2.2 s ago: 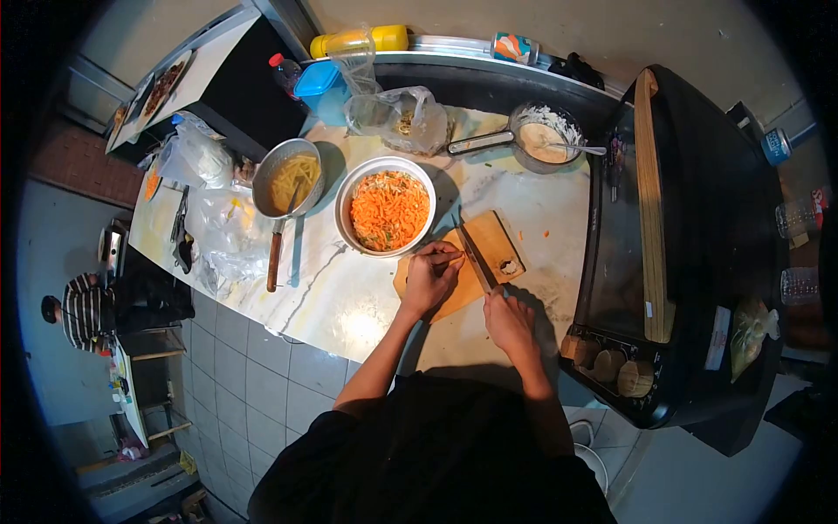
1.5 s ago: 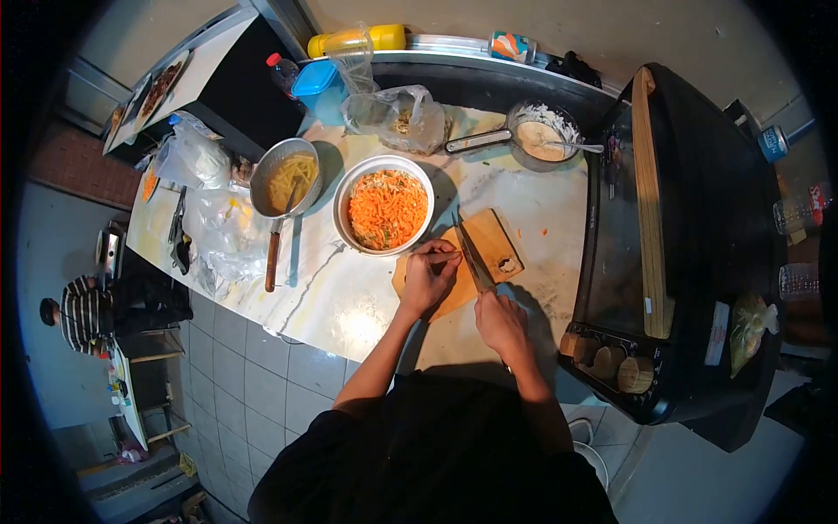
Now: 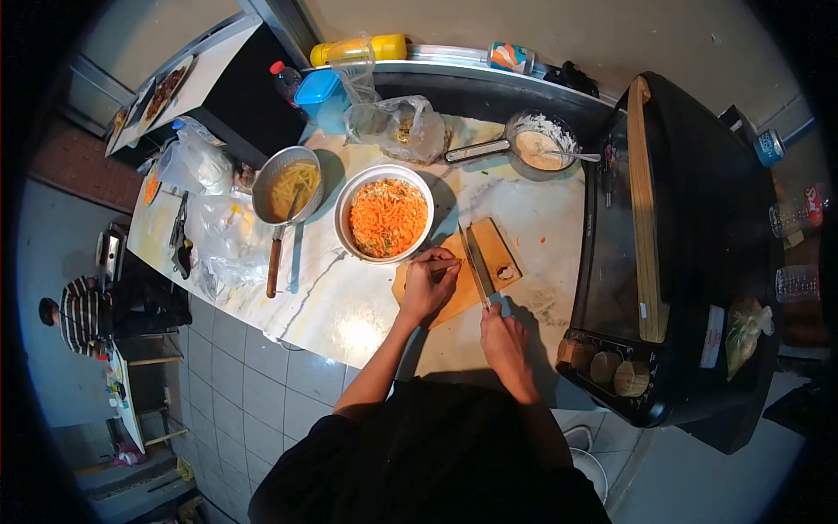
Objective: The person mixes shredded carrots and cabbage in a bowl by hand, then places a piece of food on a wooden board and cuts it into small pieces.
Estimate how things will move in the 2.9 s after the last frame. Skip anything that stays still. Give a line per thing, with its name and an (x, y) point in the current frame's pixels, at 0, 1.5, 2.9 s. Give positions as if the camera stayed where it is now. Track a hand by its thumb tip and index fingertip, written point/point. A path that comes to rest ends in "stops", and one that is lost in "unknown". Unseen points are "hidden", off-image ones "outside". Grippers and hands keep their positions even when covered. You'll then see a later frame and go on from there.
left hand: (455, 266)/(456, 258) (451, 258)/(451, 250) (453, 251)/(452, 237)
right hand: (485, 311)/(493, 313) (474, 303)/(477, 310) (481, 306)/(487, 313)

